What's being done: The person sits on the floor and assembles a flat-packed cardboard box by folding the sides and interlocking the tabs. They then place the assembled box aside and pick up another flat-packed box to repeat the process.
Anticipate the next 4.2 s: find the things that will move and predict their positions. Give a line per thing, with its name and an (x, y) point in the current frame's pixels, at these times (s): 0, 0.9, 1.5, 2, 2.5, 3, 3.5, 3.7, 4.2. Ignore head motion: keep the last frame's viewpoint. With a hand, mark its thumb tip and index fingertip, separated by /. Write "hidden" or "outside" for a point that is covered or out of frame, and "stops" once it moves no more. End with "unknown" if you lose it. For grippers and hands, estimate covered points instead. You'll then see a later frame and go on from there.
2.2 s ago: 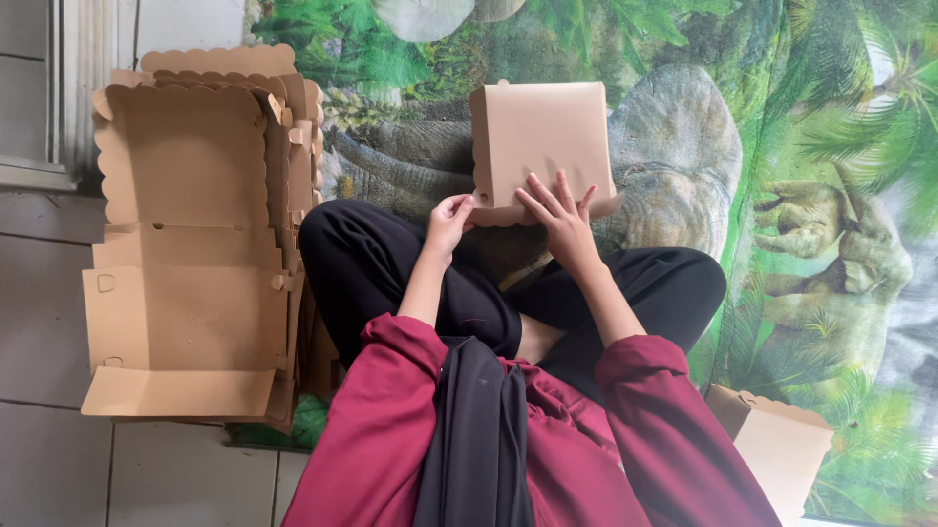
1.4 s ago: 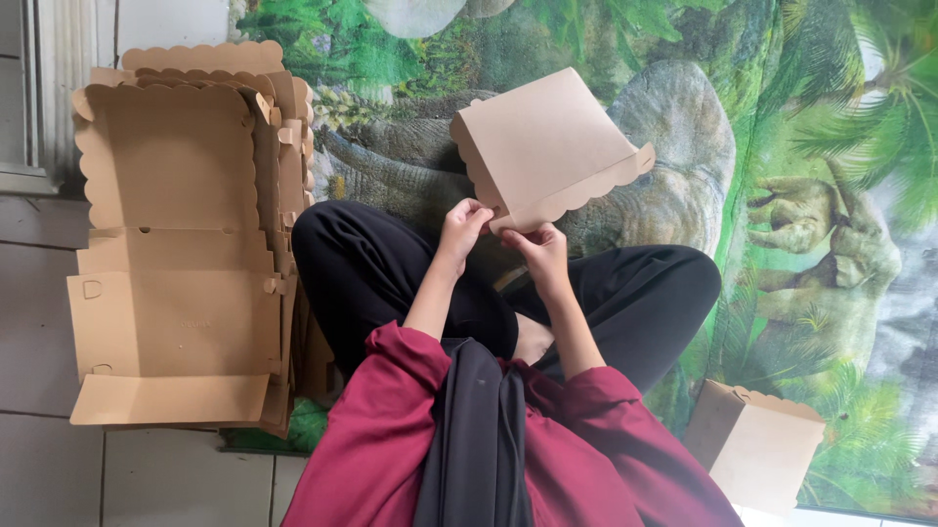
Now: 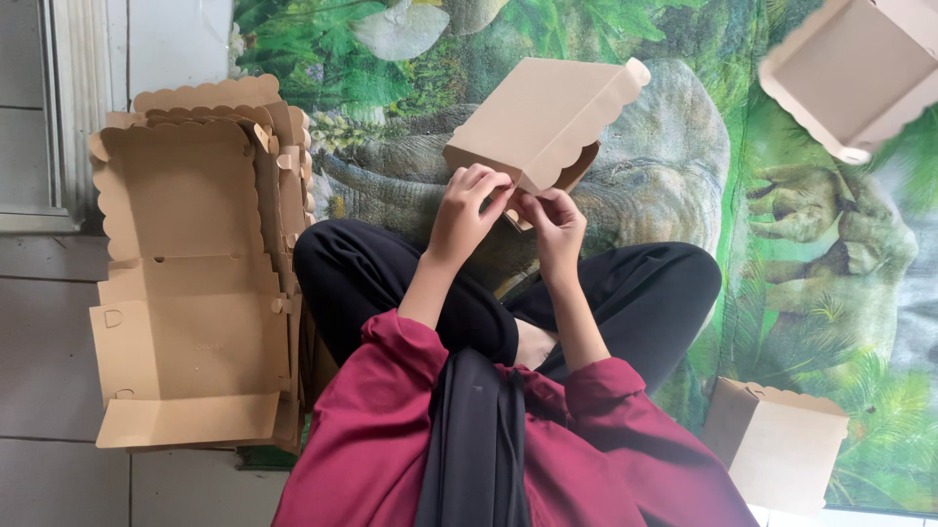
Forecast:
left hand: (512, 190)/(510, 187) (525, 187)/(518, 186) (518, 190)/(508, 192) (518, 202)/(512, 202) (512, 204)/(505, 205) (506, 207)/(502, 206) (517, 209)/(510, 213) (521, 207)/(515, 203) (537, 201)/(515, 189)
right hand: (525, 197)/(531, 194) (533, 188)/(542, 187) (528, 199)/(526, 201) (525, 198)/(526, 197) (522, 213)/(527, 208) (519, 209)/(521, 211) (519, 208)/(522, 199) (524, 209)/(528, 198) (535, 189)/(532, 178)

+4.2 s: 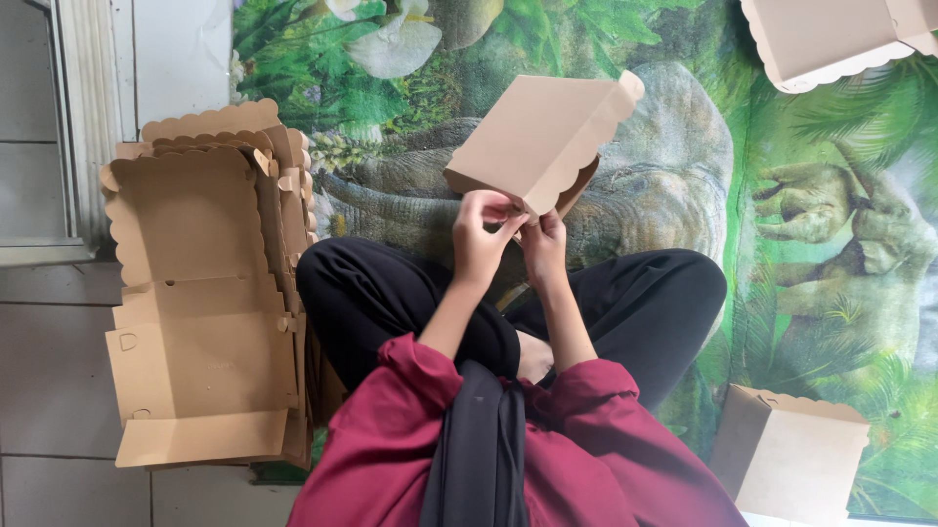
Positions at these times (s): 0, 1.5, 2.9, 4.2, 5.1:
brown cardboard box with scalloped lid: (536, 148) (530, 145) (521, 155) (527, 158) (518, 153)
left hand: (527, 215)/(505, 204) (518, 217)/(512, 209) (487, 227)/(478, 219) (500, 230)/(494, 227) (487, 206)/(487, 209)
right hand: (525, 203)/(522, 192) (524, 210)/(518, 215) (502, 226)/(509, 226) (512, 224)/(519, 225) (500, 219)/(507, 219)

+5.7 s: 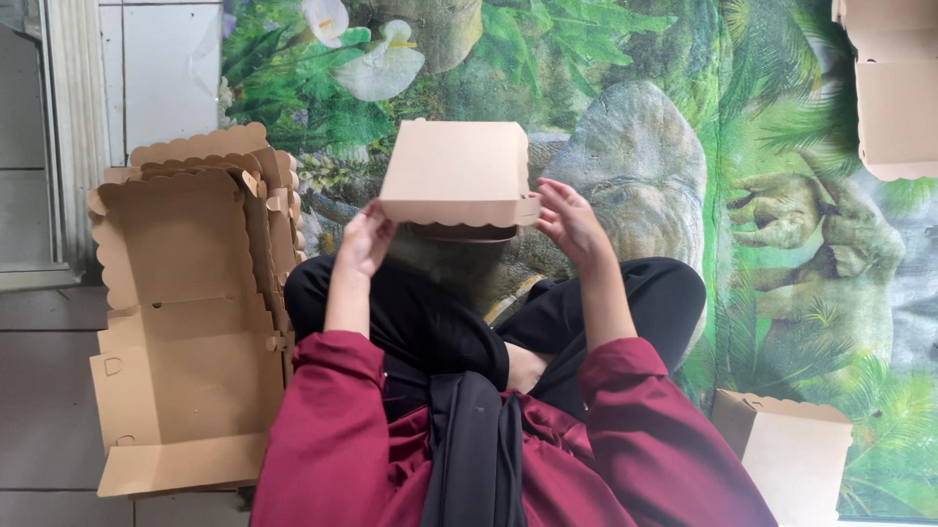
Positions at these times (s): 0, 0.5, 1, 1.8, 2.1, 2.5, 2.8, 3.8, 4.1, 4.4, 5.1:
brown cardboard box with scalloped lid: (459, 176) (462, 175) (444, 175) (440, 175) (444, 176) (439, 173) (441, 174) (446, 167) stops
left hand: (382, 200)/(380, 196) (445, 233)/(438, 233) (496, 234)/(486, 228) (483, 237)/(472, 235) (489, 237)/(477, 237) (478, 237)/(467, 237) (471, 239)/(461, 244) (497, 224)/(485, 225) stops
right hand: (542, 189)/(542, 179) (540, 187)/(516, 186) (499, 220)/(503, 204) (484, 225)/(499, 212) (487, 224)/(503, 208) (494, 226)/(506, 204) (498, 220)/(510, 199) (503, 215)/(501, 214) (503, 212)/(505, 214) (505, 217)/(505, 216) (504, 223)/(504, 223)

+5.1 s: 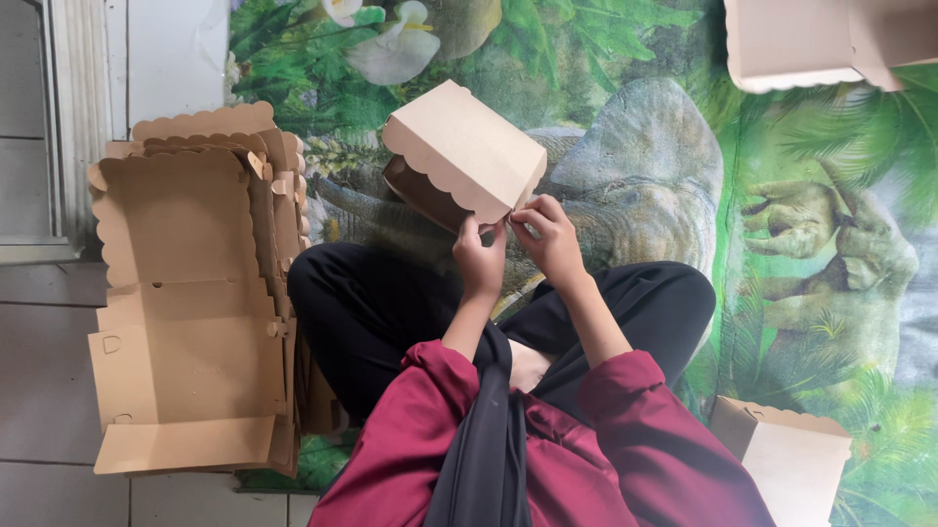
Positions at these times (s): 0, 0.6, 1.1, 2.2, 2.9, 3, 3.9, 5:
left hand: (501, 221)/(490, 224) (499, 222)/(492, 223) (494, 223)/(487, 225) (500, 232)/(489, 231) (500, 227)/(490, 215) (501, 226)/(494, 214) (497, 227)/(491, 219) (483, 233)/(477, 223)

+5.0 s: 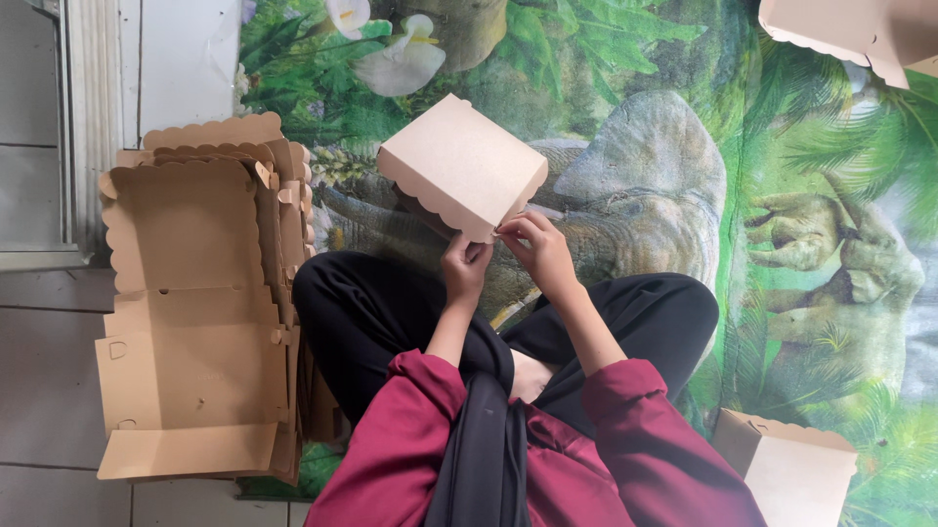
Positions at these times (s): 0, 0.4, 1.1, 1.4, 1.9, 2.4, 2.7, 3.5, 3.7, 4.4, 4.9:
brown cardboard box with scalloped lid: (462, 168) (465, 168) (467, 171) (467, 170) (476, 177) (479, 177) (488, 163) (488, 154) stops
left hand: (488, 242)/(481, 232) (496, 239)/(484, 237) (494, 240)/(485, 240) (494, 242)/(484, 244) (433, 246)/(421, 238) (423, 190)/(409, 184) (438, 197)/(418, 195) (457, 219)/(444, 170) (454, 214)/(445, 175) (441, 198)/(428, 168) (443, 198)/(428, 167)
right hand: (502, 235)/(503, 231) (501, 242)/(499, 237) (504, 243)/(502, 241) (512, 233)/(497, 236) (513, 243)/(517, 241) (510, 243)/(519, 231) (541, 223)/(549, 196) (516, 218)/(530, 171) (518, 218)/(531, 174) (541, 195)/(554, 177) (547, 196)/(545, 187)

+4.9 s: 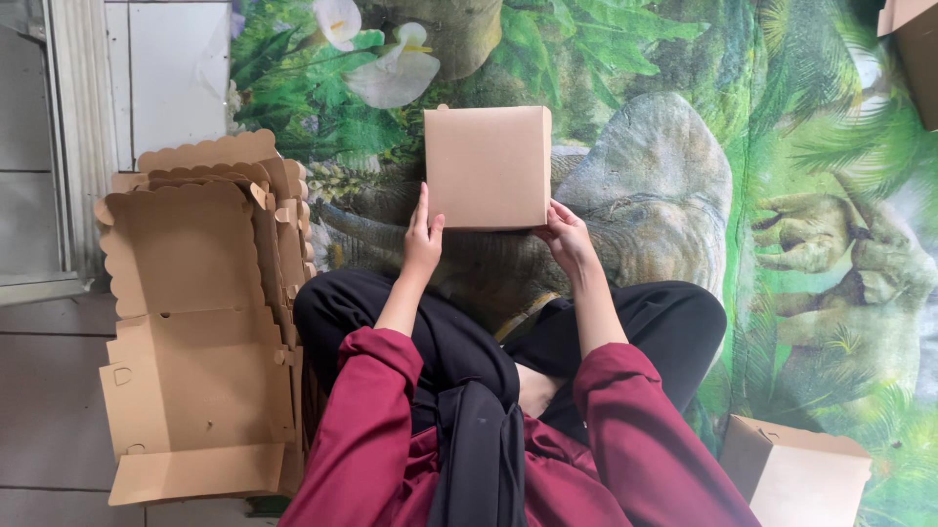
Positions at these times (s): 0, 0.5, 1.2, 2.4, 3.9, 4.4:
left hand: (441, 214)/(424, 183) (439, 214)/(422, 185) (439, 214)/(424, 184) (442, 218)/(422, 188) (454, 234)/(440, 187) (454, 238)/(440, 191)
right hand: (547, 206)/(544, 196) (546, 207)/(541, 205) (548, 212)/(541, 205) (540, 230)/(541, 206) (465, 129)/(460, 114) (460, 135)/(466, 124)

